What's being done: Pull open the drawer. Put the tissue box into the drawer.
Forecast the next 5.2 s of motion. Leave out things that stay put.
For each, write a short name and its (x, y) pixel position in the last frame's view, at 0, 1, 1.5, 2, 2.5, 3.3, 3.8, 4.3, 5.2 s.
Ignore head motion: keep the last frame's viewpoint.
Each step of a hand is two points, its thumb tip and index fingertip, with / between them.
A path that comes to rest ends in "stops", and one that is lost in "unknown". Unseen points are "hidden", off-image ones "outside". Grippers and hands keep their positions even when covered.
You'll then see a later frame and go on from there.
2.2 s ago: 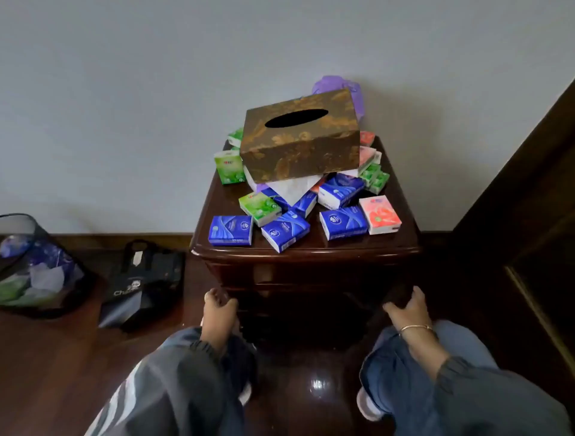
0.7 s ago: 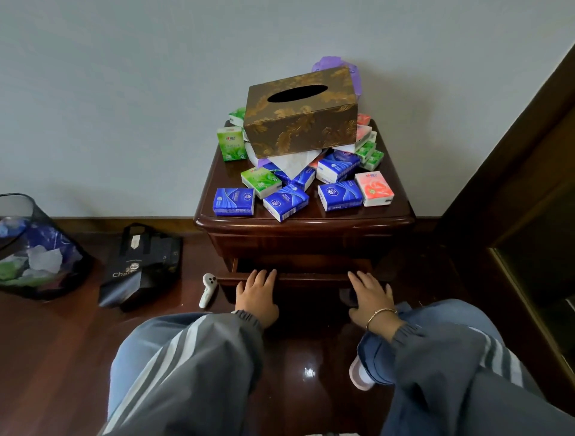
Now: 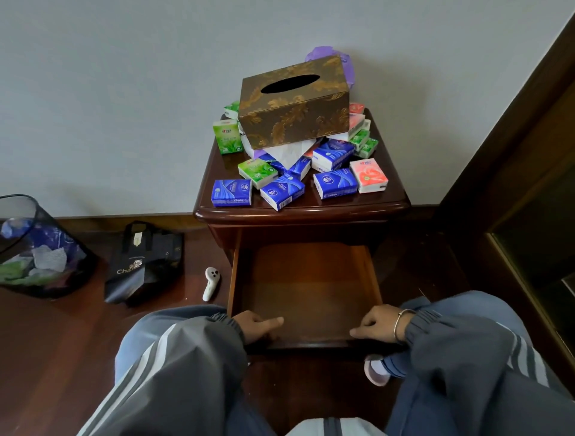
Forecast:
blue tissue pack: (232, 192) (232, 192) (235, 194) (231, 206) (259, 215) (230, 202) stops
blue tissue pack: (282, 191) (282, 191) (277, 195) (278, 188) (272, 222) (232, 198) stops
blue tissue pack: (332, 154) (332, 154) (332, 154) (332, 154) (332, 154) (328, 155) (321, 171) (319, 168) (338, 180)
left hand: (282, 316)/(269, 336) (219, 192)/(210, 176) (239, 195)/(221, 183) (235, 201)/(226, 202) (272, 198)/(289, 211) (234, 180)/(236, 193) stops
right hand: (346, 328)/(368, 340) (300, 208)/(300, 188) (286, 203)/(281, 172) (276, 195)/(288, 177) (276, 242)/(276, 219) (315, 197)/(328, 147) (315, 205)/(319, 161) (306, 177)/(323, 151) (349, 188)/(317, 164)

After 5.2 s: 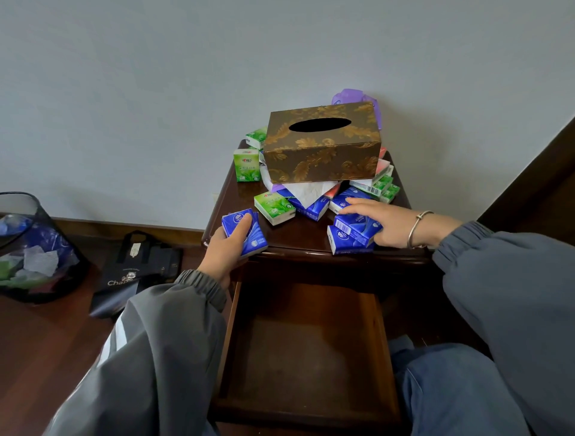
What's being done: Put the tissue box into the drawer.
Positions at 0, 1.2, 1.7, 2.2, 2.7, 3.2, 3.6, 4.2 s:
blue tissue pack: (243, 236) (243, 237) (261, 369) (272, 376) (257, 377) (242, 378) stops
blue tissue pack: (245, 231) (245, 233) (263, 364) (273, 371) (258, 373) (243, 375) stops
blue tissue pack: (358, 226) (350, 231) (324, 346) (333, 346) (326, 353) (297, 368) (292, 379) (267, 381)
blue tissue pack: (348, 241) (343, 244) (332, 369) (335, 355) (326, 359) (295, 374) (287, 379) (255, 382)
left hand: (248, 213)/(249, 226) (248, 216)/(249, 226) (274, 354)/(264, 360) (282, 365)/(263, 350) (273, 376)/(276, 357) (230, 335)/(225, 329) (228, 331)/(235, 337) (222, 337)/(234, 337)
right hand: (370, 237)/(338, 207) (345, 252)/(343, 213) (311, 368)/(323, 331) (318, 359)/(340, 338) (313, 366)/(336, 344) (283, 379)/(310, 355) (287, 358)/(300, 364) (263, 358)/(274, 340)

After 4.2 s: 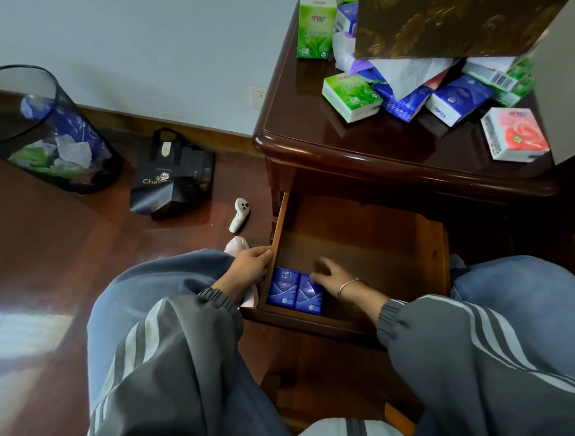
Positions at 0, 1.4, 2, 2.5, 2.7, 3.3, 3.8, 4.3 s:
green tissue pack: (316, 29) (316, 29) (316, 29) (295, 41) (305, 71) (351, 85) (355, 82) (345, 78)
green tissue pack: (351, 96) (351, 96) (351, 96) (351, 96) (351, 96) (366, 111) (367, 108) (357, 108)
pink tissue pack: (514, 134) (516, 132) (499, 127) (503, 127) (502, 125) (506, 124) (506, 122) (518, 125)
left hand: (268, 248)/(280, 249) (305, 152)/(306, 148) (309, 38)/outside (297, 40)/(293, 51) (309, 66)/(305, 77) (377, 80)/(337, 92) (386, 94)/(343, 90) (377, 80)/(330, 87)
right hand: (308, 273)/(318, 257) (523, 142)/(532, 126) (490, 134)/(516, 110) (497, 131)/(519, 111) (493, 132)/(518, 111) (494, 131)/(519, 111) (492, 132)/(518, 110) (550, 96)/outside

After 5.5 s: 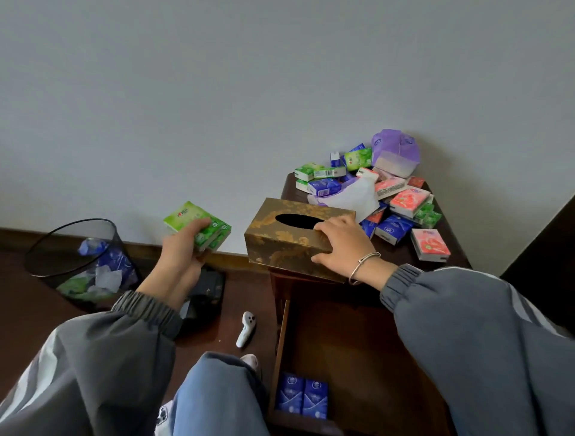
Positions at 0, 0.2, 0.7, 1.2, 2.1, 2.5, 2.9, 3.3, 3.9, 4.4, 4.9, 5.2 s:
green tissue pack: (194, 223) (224, 211) (308, 195) (310, 198) (308, 199) (320, 269) (303, 360) (294, 352) (297, 348) (298, 350) (336, 371) (355, 369)
green tissue pack: (212, 235) (241, 222) (326, 204) (329, 205) (326, 206) (346, 276) (310, 374) (298, 364) (301, 359) (302, 361) (335, 380) (353, 375)
pink tissue pack: (430, 245) (430, 245) (430, 243) (435, 190) (423, 178) (475, 272) (391, 370) (364, 389) (349, 406) (340, 405) stops
pink tissue pack: (409, 200) (409, 200) (409, 200) (409, 200) (405, 194) (434, 275) (372, 384) (350, 404) (343, 414) (339, 414) hidden hidden
left hand: (210, 219)/(206, 219) (238, 209)/(235, 207) (320, 195)/(323, 190) (322, 196)/(323, 190) (320, 198)/(319, 190) (333, 280)/(339, 262) (318, 365)/(303, 354) (306, 358)/(292, 344) (309, 351)/(295, 339) (311, 352)/(296, 340) (343, 393)/(325, 354) (349, 386)/(326, 346)
right hand: (308, 257)/(312, 226) (306, 255)/(310, 218) (420, 245)/(445, 226) (423, 193)/(450, 178) (403, 184)/(418, 178) (464, 263)/(451, 248) (375, 371)/(373, 357) (349, 388)/(357, 380) (347, 388)/(351, 391) (340, 402)/(339, 400) (339, 360)/(333, 345) (358, 362)/(353, 349)

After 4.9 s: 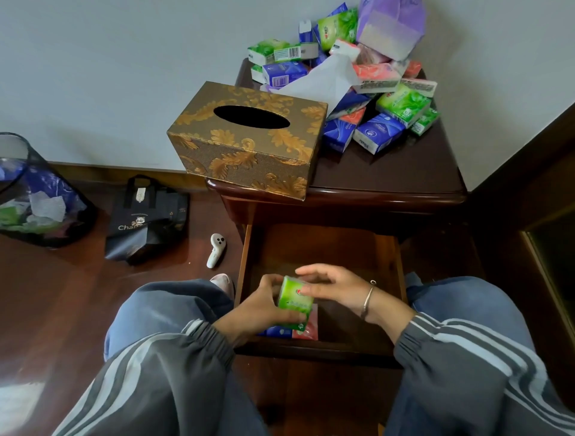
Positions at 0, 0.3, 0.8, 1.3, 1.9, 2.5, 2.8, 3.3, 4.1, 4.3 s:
green tissue pack: (296, 299) (317, 297) (338, 322) (329, 323) stops
green tissue pack: (295, 307) (314, 302) hidden hidden hidden hidden hidden hidden hidden hidden
blue tissue pack: (338, 134) (338, 134) (338, 134) (338, 134) (338, 134) (338, 134) (341, 127) (354, 140) (365, 156) (370, 166)
blue tissue pack: (378, 133) (378, 133) (378, 133) (378, 133) (378, 133) (378, 133) (378, 133) (393, 143) (428, 163) (436, 156)
left hand: (304, 318)/(287, 279) (310, 313)/(289, 272) (256, 299)/(245, 290) (255, 300)/(244, 291) (264, 282)/(253, 257) (371, 158)/(376, 132) (354, 152)/(341, 124) (369, 171)/(368, 144) (379, 154)/(333, 141) (382, 162)/(364, 158)
right hand: (299, 288)/(295, 272) (321, 288)/(317, 274) (339, 312)/(337, 302) (330, 310)/(328, 307) (335, 269)/(330, 253) (407, 164)/(423, 146) (405, 167)/(421, 147) (402, 160)/(410, 135) (426, 178)/(440, 155) (430, 172)/(454, 142)

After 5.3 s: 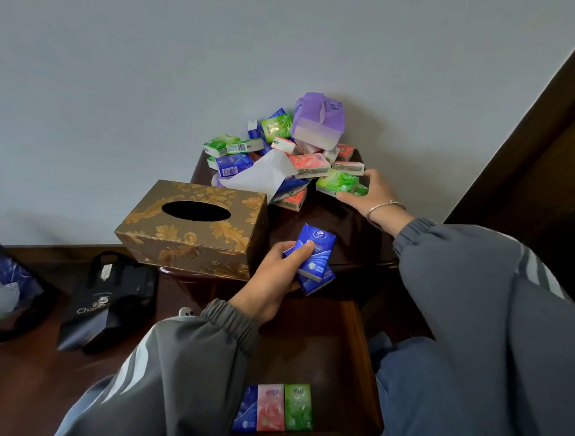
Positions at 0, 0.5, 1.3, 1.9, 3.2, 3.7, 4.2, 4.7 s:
blue tissue pack: (314, 274) (315, 279) (284, 341) (246, 393) (243, 386) (264, 387) (268, 399) (342, 391)
blue tissue pack: (314, 251) (316, 256) (282, 315) (246, 367) (246, 361) (266, 368) (273, 392) (341, 385)
pair of green tissue packs: (341, 184) (344, 204) (342, 199) (325, 371) (323, 406) (319, 411) stops
left hand: (312, 241)/(306, 242) (314, 246)/(304, 246) (280, 311)/(278, 305) (244, 365)/(242, 365) (242, 355)/(237, 352) (268, 379)/(271, 366) (274, 406)/(268, 373) (215, 384)/(196, 373)
right hand: (337, 196)/(358, 178) (337, 217)/(359, 211) (330, 212)/(358, 197) (314, 378)/(329, 357) (324, 398)/(334, 398) (274, 361)/(275, 352) (270, 383)/(270, 369) (337, 375)/(340, 360)

